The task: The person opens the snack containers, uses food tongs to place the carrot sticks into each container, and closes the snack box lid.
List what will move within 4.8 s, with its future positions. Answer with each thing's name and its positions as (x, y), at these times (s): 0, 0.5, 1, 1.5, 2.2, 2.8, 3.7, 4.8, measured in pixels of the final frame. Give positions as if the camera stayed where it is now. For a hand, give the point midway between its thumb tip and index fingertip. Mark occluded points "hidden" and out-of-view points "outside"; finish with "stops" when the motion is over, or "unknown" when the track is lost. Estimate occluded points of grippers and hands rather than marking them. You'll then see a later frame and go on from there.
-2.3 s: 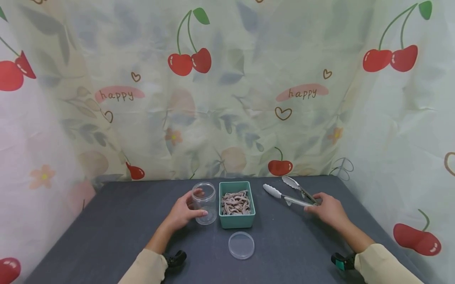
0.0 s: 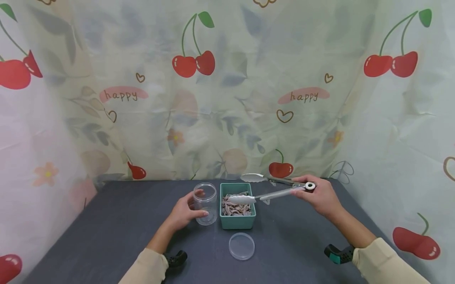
metal tongs with white tips: (274, 188) (268, 190) (260, 184) (256, 183) (257, 186) (256, 187) (257, 187) (261, 186)
right hand: (289, 185) (279, 182) (269, 169) (256, 171) (256, 179) (255, 181) (257, 182) (260, 182)

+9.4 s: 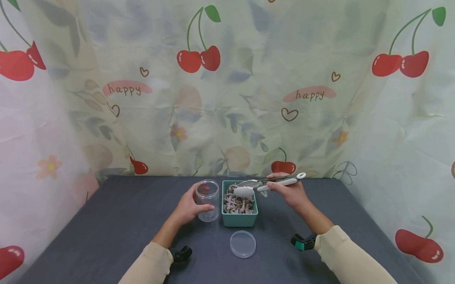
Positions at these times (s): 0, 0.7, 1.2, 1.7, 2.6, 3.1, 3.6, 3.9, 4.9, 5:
metal tongs with white tips: (268, 184) (270, 174) (259, 168) (244, 168) (240, 177) (239, 179) (238, 182) (238, 184) (236, 175) (235, 175)
bunch of dried carrot sticks: (235, 189) (234, 175) (220, 167) (205, 166) (202, 174) (200, 176) (199, 180) (199, 181) stops
right hand: (266, 179) (269, 169) (259, 164) (245, 164) (242, 174) (242, 175) (240, 178) (240, 179) (236, 170) (236, 169)

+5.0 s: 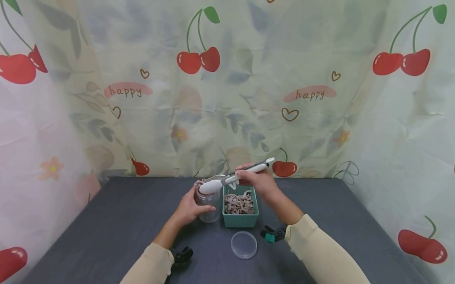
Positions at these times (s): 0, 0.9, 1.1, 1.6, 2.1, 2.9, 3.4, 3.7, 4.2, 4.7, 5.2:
metal tongs with white tips: (235, 176) (237, 177) (238, 177) (239, 176) (237, 174) (243, 172) (254, 172) (260, 174) (263, 185) (262, 189) (260, 192)
bunch of dried carrot sticks: (201, 185) (200, 185) (200, 186) (200, 187) (201, 190) (209, 215) stops
right hand: (236, 170) (240, 171) (241, 171) (241, 170) (237, 169) (244, 167) (253, 167) (259, 170) (264, 179) (263, 182) (259, 183)

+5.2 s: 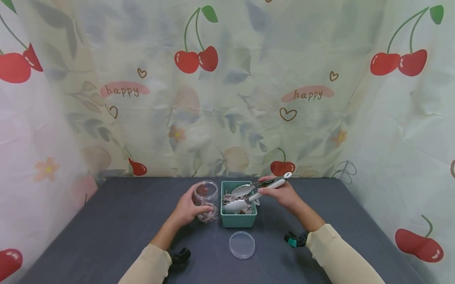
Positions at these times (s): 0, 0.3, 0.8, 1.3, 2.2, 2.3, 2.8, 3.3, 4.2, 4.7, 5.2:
metal tongs with white tips: (258, 192) (259, 190) (258, 190) (258, 190) (265, 180) (266, 179) (262, 169) (247, 168) (237, 173) (235, 173) (232, 173)
bunch of dried carrot sticks: hidden (232, 197) (231, 197) (232, 196) (232, 186) (233, 185) (227, 174) (212, 178) (204, 185) (203, 186) (203, 190)
right hand: (258, 184) (258, 183) (257, 185) (257, 184) (264, 175) (264, 173) (262, 165) (246, 164) (235, 168) stops

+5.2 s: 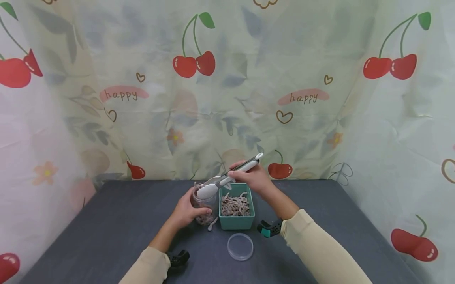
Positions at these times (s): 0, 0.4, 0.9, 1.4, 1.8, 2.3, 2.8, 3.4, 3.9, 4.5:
metal tongs with white tips: (230, 175) (234, 172) (245, 169) (257, 173) (260, 181) (257, 189) (257, 195) (254, 193) (254, 191) (257, 187)
bunch of dried carrot sticks: (201, 192) (204, 211) stops
right hand: (230, 170) (234, 167) (247, 164) (258, 169) (260, 175) (256, 181) (254, 188) (252, 187) (252, 186) (255, 182)

